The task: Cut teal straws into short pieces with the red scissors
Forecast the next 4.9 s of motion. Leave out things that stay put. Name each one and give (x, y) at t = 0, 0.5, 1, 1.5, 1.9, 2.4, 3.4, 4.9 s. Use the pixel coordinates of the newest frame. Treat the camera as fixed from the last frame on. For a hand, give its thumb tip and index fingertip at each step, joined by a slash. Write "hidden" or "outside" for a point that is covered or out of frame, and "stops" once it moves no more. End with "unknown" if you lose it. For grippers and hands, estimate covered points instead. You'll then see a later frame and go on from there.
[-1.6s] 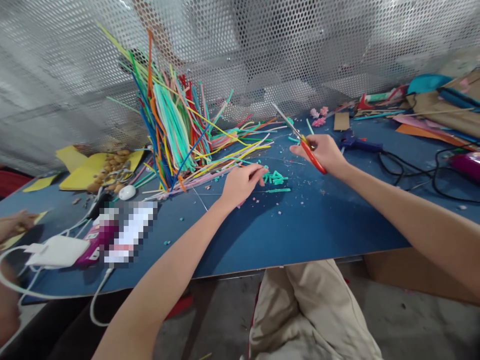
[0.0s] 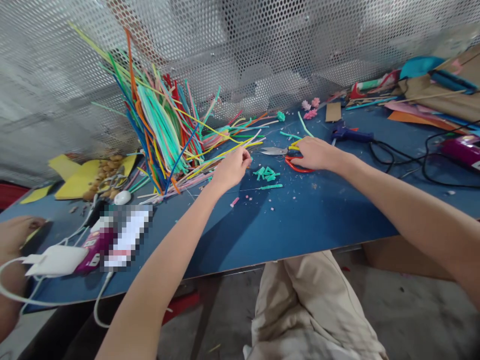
short teal pipe cleaner piece: (250, 158) (253, 162) (258, 163) (258, 162) (263, 157) (275, 162) hidden hidden
left hand: (249, 161)/(250, 159) (252, 163)/(255, 161) (257, 165)/(258, 165) (259, 166)/(258, 165) (211, 143)/(205, 138) (247, 168)/(247, 159) (265, 186)/(264, 171) (250, 176)/(253, 177)
right hand: (291, 161)/(294, 156) (268, 171)/(265, 174) (271, 158)/(266, 157) (259, 167)/(263, 170) (265, 163)/(269, 166) (279, 160)/(278, 163) (277, 181)/(267, 172) (265, 185)/(259, 175)

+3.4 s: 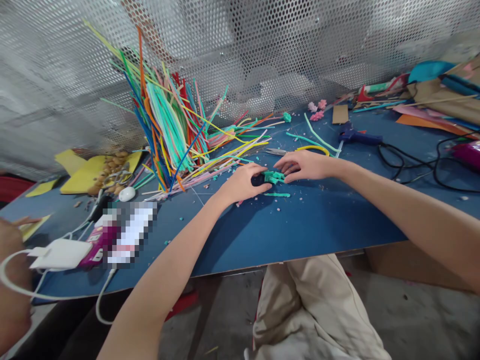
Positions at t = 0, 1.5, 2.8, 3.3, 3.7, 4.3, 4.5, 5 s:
left hand: (271, 186)/(270, 171) (255, 175)/(259, 177) (254, 173)/(259, 165) (252, 164)/(251, 163) (270, 177)/(268, 171) (264, 172)/(266, 172) (264, 172)/(266, 173) (261, 172)/(259, 172)
right hand: (284, 181)/(273, 172) (271, 184)/(265, 175) (281, 164)/(274, 165) (276, 175)/(275, 176) (277, 168)/(270, 168) (274, 172)/(268, 165) (273, 172)/(269, 168) (275, 189)/(275, 185)

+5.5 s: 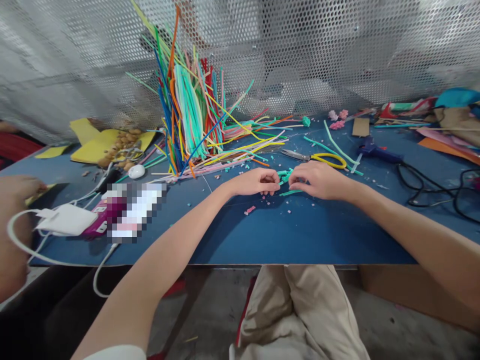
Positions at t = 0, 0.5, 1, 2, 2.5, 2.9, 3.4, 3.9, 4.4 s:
right hand: (290, 187)/(293, 188) (308, 158)/(305, 143) (287, 181)/(288, 181) (288, 194)/(290, 193) (293, 195)/(294, 194) (292, 192)/(294, 193) (293, 193)/(296, 193) (299, 194)/(300, 193) (301, 201)/(299, 206)

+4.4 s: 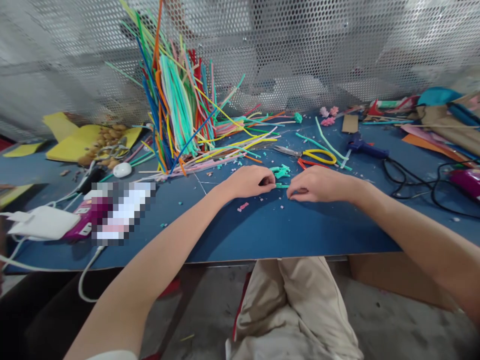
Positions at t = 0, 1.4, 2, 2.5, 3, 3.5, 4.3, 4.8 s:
short teal pipe cleaner piece: hidden (281, 173) (289, 152) (291, 143) (279, 153) (274, 152) (276, 162) (279, 163)
left hand: (274, 186)/(270, 187) (269, 181)/(269, 182) (276, 172)/(274, 170) (273, 159)/(274, 159) (280, 157)/(278, 157) (278, 155)/(277, 157) (283, 166)/(271, 159) (280, 163)/(277, 164)
right hand: (292, 197)/(291, 202) (287, 179)/(283, 180) (293, 155)/(292, 155) (291, 147)/(292, 151) (282, 159)/(281, 161) (281, 164)/(281, 169) (279, 163)/(278, 162) (285, 158)/(286, 160)

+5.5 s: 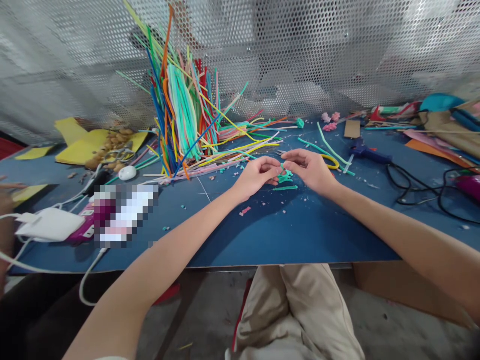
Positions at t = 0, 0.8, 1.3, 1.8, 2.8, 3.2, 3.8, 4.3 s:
red and yellow scissors: (301, 158) (301, 158) (301, 158) (303, 160) (307, 142) (310, 145) (309, 158) (300, 163)
short teal pipe cleaner piece: (282, 166) (280, 166) (281, 168) (277, 165) (281, 166) (282, 169) (284, 180) (269, 160)
left hand: (286, 171)/(279, 168) (284, 169)/(277, 160) (284, 175)/(281, 163) (280, 171)/(277, 167) (286, 173)/(278, 178) (287, 174)/(278, 179) (288, 187)/(279, 188) (275, 165)/(264, 171)
right hand: (283, 166)/(282, 162) (282, 168)/(281, 170) (281, 170)/(281, 172) (312, 169)/(310, 161) (285, 166)/(297, 163) (285, 168)/(302, 166) (288, 185)/(299, 174) (295, 178)/(307, 169)

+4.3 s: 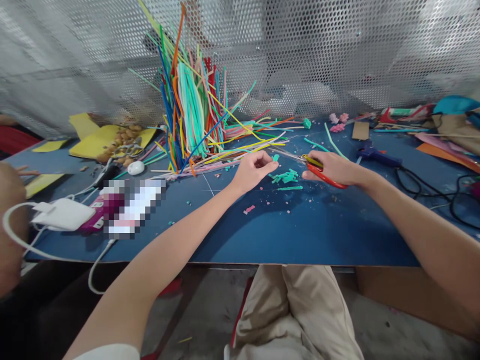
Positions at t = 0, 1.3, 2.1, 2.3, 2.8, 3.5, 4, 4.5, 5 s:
red and yellow scissors: (306, 163) (303, 171) (327, 148) stops
short teal pipe cleaner piece: (275, 159) (277, 162) (279, 166) (281, 169) (285, 166) (287, 170) (286, 173) (275, 166) (274, 165)
left hand: (281, 164)/(270, 170) (281, 169)/(269, 174) (283, 171)/(274, 175) (285, 172)/(276, 177) (291, 170)/(282, 173) (291, 180)/(290, 163) (288, 181)/(291, 168) (278, 173)/(279, 161) (277, 173)/(277, 164)
right hand: (300, 178)/(313, 169) (295, 186)/(312, 180) (326, 156)/(337, 158) (325, 156)/(332, 155) (287, 167)/(284, 167) (287, 171)/(286, 174) (288, 174)/(286, 180) (292, 171)/(289, 172) (290, 178)/(287, 180)

